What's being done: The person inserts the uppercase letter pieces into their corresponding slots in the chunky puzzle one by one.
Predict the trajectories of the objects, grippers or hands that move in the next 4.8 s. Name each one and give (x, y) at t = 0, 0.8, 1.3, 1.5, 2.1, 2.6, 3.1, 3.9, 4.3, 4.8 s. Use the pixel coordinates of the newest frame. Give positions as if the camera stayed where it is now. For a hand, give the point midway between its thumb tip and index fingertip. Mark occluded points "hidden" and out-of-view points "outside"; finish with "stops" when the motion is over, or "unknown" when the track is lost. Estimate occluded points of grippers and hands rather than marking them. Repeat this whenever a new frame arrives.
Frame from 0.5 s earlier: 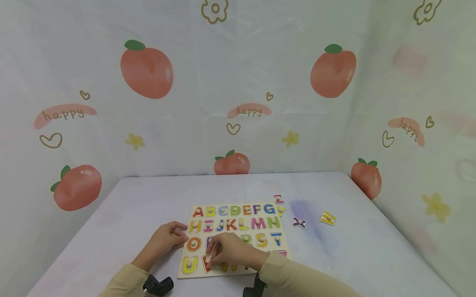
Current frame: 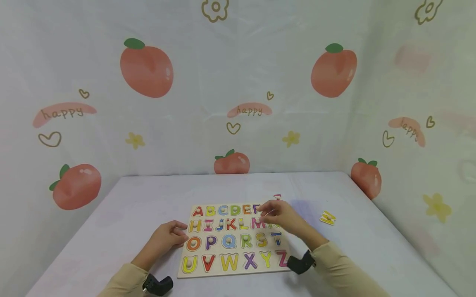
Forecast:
yellow letter W puzzle piece: (328, 218) (328, 218) (326, 218) (326, 218) (302, 208) (253, 224) (227, 258) (225, 263) stops
right hand: (258, 217) (325, 211) (328, 219) (328, 220) (302, 211) (253, 228) (227, 260) (225, 268) stops

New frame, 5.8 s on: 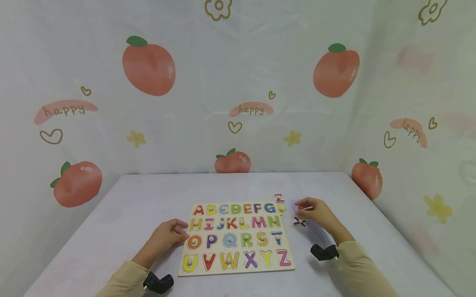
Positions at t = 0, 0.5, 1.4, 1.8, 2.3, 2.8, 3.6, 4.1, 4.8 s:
purple letter X puzzle piece: (300, 222) (299, 222) (299, 221) (293, 219) (265, 234) (250, 257) (250, 261) stops
right hand: (294, 211) (299, 222) (298, 225) (292, 221) (263, 235) (249, 256) (247, 262) stops

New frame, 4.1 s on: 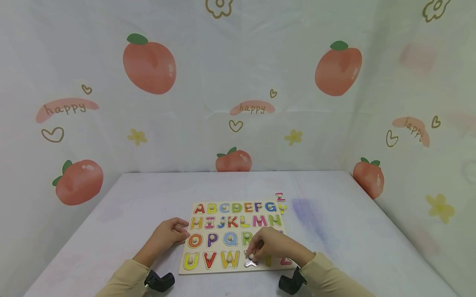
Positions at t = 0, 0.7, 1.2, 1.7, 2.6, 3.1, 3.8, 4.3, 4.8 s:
yellow-green letter Y puzzle piece: (283, 209) (283, 209) (283, 209) (282, 209) (282, 208) (280, 204) (265, 247) (266, 257) (266, 257)
right hand: (248, 261) (248, 262) (246, 262) (269, 217) (280, 211) (279, 207) (265, 249) (264, 261) (264, 263)

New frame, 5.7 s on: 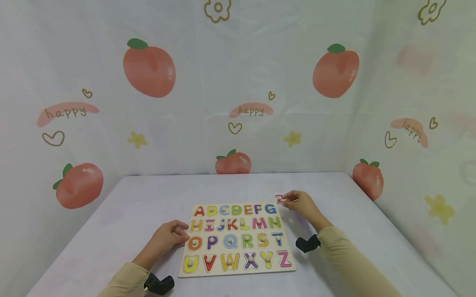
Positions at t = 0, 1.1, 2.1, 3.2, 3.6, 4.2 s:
pink letter Z puzzle piece: (280, 199) (283, 199) (281, 247) (283, 259) stops
right hand: (281, 203) (281, 199) (278, 248) (280, 265) (279, 264) unknown

